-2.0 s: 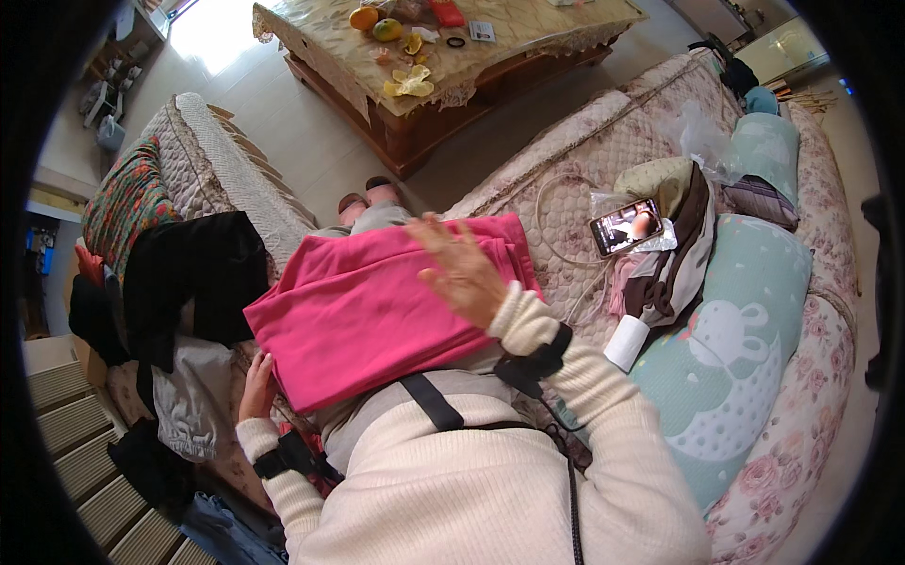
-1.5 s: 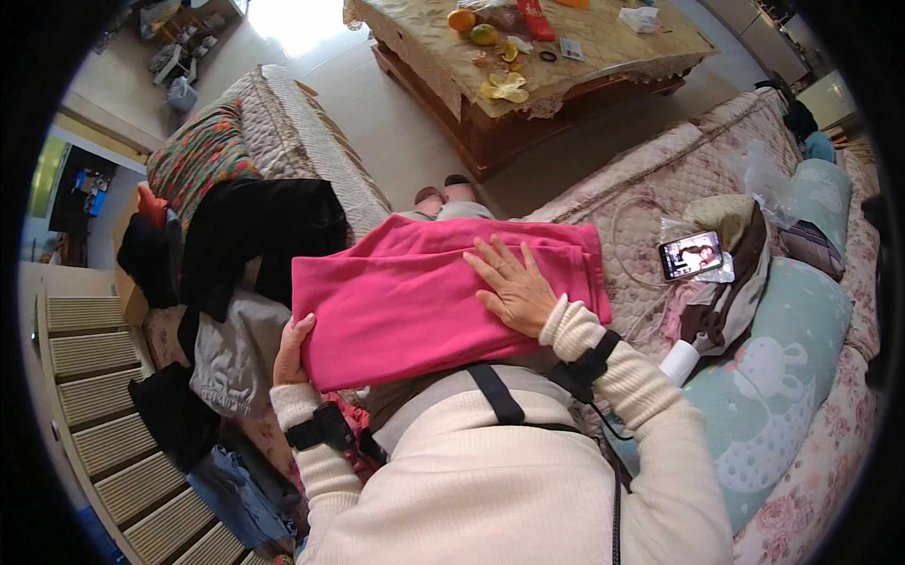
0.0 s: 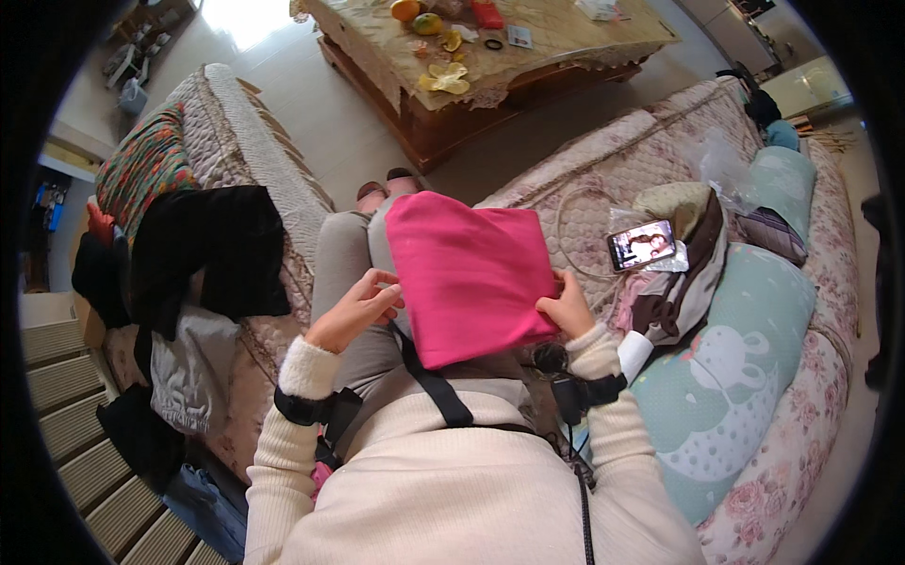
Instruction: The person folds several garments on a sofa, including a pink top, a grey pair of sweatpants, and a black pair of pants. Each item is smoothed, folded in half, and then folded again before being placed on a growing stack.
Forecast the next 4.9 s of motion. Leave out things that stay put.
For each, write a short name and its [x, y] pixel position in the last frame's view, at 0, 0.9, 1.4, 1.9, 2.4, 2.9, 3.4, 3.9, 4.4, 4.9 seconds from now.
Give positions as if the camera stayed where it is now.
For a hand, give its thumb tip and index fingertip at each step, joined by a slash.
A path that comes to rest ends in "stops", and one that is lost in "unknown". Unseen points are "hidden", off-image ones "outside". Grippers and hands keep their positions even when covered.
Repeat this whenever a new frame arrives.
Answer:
bright pink garment: [471, 277] [348, 263] [330, 301] [201, 407] [188, 536] [211, 509] [204, 519] stops
light grey sweatpants: [191, 367] [191, 367] [191, 367] [191, 367] [191, 367] [191, 367] [191, 367] [181, 378] [362, 297] [363, 312]
left hand: [398, 288]/[400, 285] [272, 295]/[291, 280] [296, 352]/[321, 335] [222, 441]/[237, 400] outside/[210, 550] [236, 537]/[241, 531] [210, 430]/[199, 437] [273, 380]/[253, 361] [268, 374]/[253, 353] [316, 387]/[271, 367]
right hand: [540, 298]/[551, 271] [455, 252]/[439, 243] [382, 261]/[362, 251] [229, 437]/[206, 410] [230, 432]/[225, 429] [272, 364]/[268, 360] [300, 338]/[294, 335] [260, 326]/[251, 309] [515, 218]/[499, 224] [532, 254]/[520, 246]

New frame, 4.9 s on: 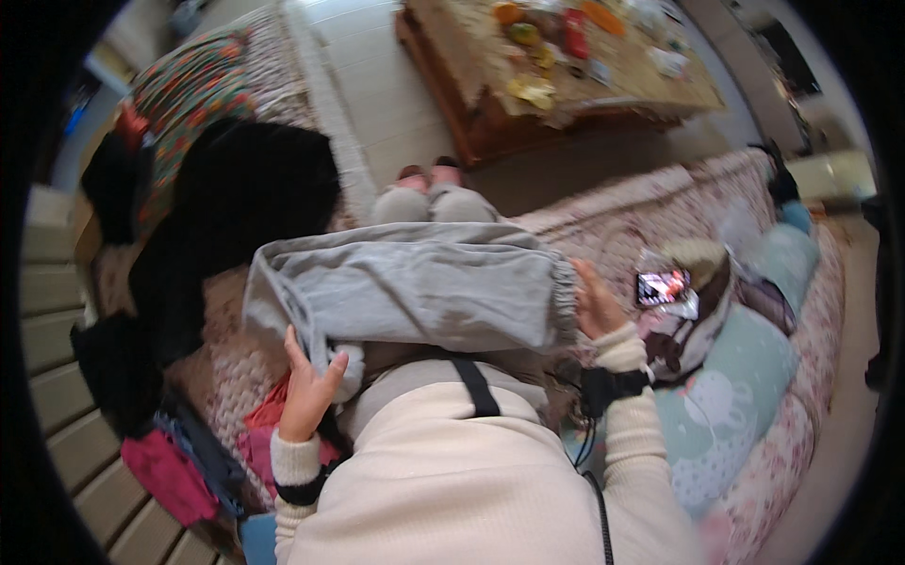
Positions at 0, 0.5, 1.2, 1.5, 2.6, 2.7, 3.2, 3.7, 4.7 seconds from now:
light grey sweatpants: [410, 290] [426, 235] [380, 262] [365, 262] [416, 276] [418, 264] [426, 258] [407, 270] [413, 270]
left hand: [343, 356]/[291, 325] [102, 348]/[96, 339] [219, 301]/[211, 264] [254, 265]/[249, 231] [286, 287]/[284, 286] [277, 265]/[275, 260] [352, 271]/[351, 255] [358, 247]/[341, 244] [371, 226]/[352, 233]
right hand: [575, 272]/[562, 262] [608, 218]/[605, 185] [535, 215]/[543, 193] [547, 222]/[537, 183] [518, 176]/[523, 182] [539, 155]/[545, 160] [487, 331]/[478, 297] [524, 298]/[527, 295] [498, 234]/[514, 238]

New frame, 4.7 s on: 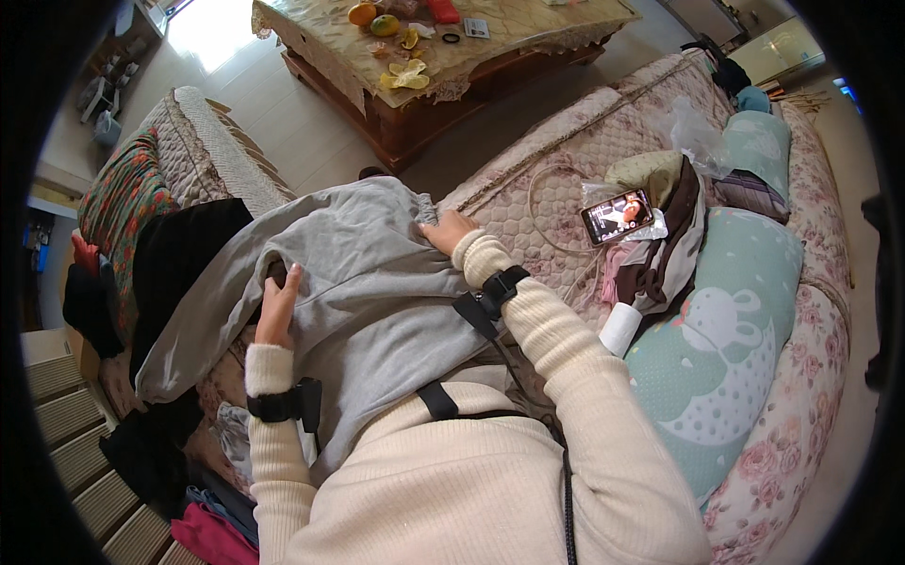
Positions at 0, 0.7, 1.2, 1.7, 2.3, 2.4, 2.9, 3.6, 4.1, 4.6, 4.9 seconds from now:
light grey sweatpants: [353, 290] [354, 291] [361, 283] [358, 288] [357, 291] [359, 291] [368, 288] [373, 276] [370, 291] [368, 295] [357, 296]
left hand: [295, 265]/[290, 276] [282, 281]/[287, 279] [278, 289]/[273, 295] [284, 284]/[276, 288] [297, 289]/[299, 295] [303, 302]/[311, 309] [300, 306]/[306, 314] [293, 303]/[296, 310] [297, 301]/[301, 305] [296, 296]/[297, 298] [292, 297]/[294, 300]
right hand: [422, 226]/[444, 223] [431, 237]/[459, 228] [467, 210]/[474, 190] [450, 210]/[444, 233] [492, 205]/[498, 223] [490, 210]/[498, 227] [452, 175]/[465, 165] [449, 164]/[459, 159] [509, 280]/[521, 276] [529, 286]/[543, 290] [400, 246]/[400, 211]

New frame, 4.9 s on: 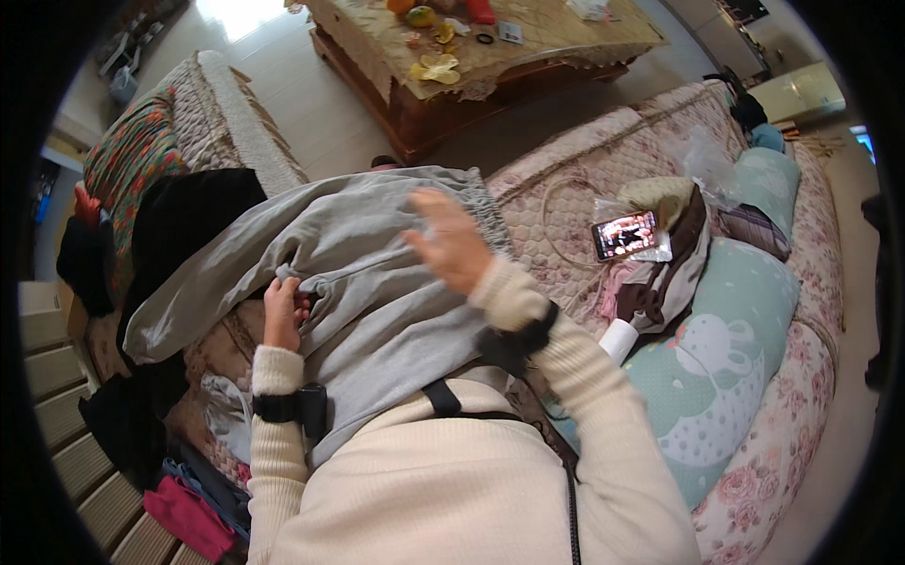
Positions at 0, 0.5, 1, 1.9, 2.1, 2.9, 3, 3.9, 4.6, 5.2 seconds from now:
light grey sweatpants: [361, 282] [371, 276] [355, 286] [336, 282] [323, 268] [348, 269] [357, 277] [361, 270] [358, 274] [374, 267]
left hand: [295, 276]/[296, 279] [304, 298]/[304, 304] [319, 310]/[317, 318] [318, 318]/[314, 327] [272, 250]/[261, 244] [331, 254]/[306, 226] [327, 253]/[302, 227] [335, 212]/[335, 199] [314, 213]/[311, 200] [309, 227]/[303, 210]
right hand: [413, 237]/[417, 202] [407, 202]/[420, 183] [424, 204]/[433, 197] [375, 214]/[369, 197] [354, 219]/[356, 192] [371, 239]/[378, 196] [375, 245]/[382, 200] [348, 199]/[354, 202] [398, 199]/[408, 192] [479, 204]/[488, 178]

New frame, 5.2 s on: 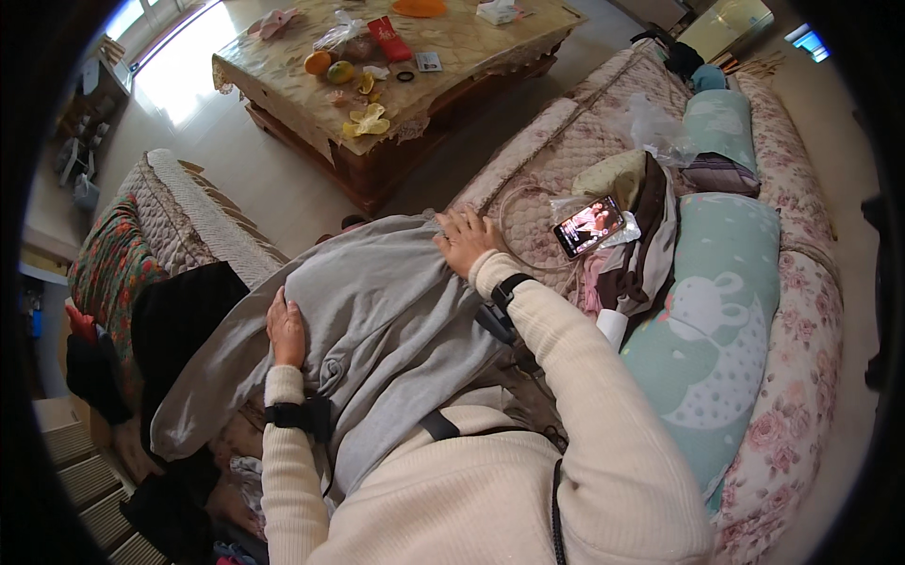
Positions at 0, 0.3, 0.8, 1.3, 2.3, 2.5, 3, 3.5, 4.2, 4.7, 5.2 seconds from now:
right hand: [441, 239]/[443, 212] [358, 303]/[345, 272] unknown

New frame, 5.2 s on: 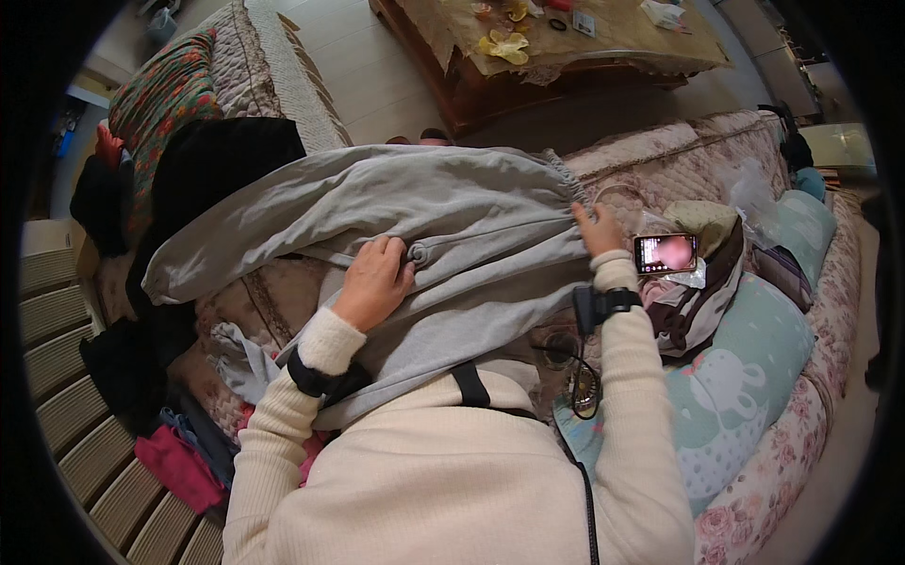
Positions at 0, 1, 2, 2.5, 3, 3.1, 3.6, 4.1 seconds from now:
light grey sweatpants: [410, 243] [416, 242] [413, 250] [406, 258] [371, 248] [365, 247] [362, 252] [371, 242]
left hand: [413, 267]/[401, 255] [426, 264]/[410, 274] [443, 274]/[437, 277] [467, 291]/[468, 289] [324, 259]/[338, 262] [312, 259]/[325, 263] [314, 260]/[316, 275] [266, 263]/[283, 256]
right hand: [574, 204]/[593, 208] [593, 272]/[606, 274] [608, 188]/[618, 204] [486, 150]/[479, 138] [302, 178]/[317, 165] [297, 160]/[309, 151] [308, 125]/[321, 118] [254, 168]/[265, 161]

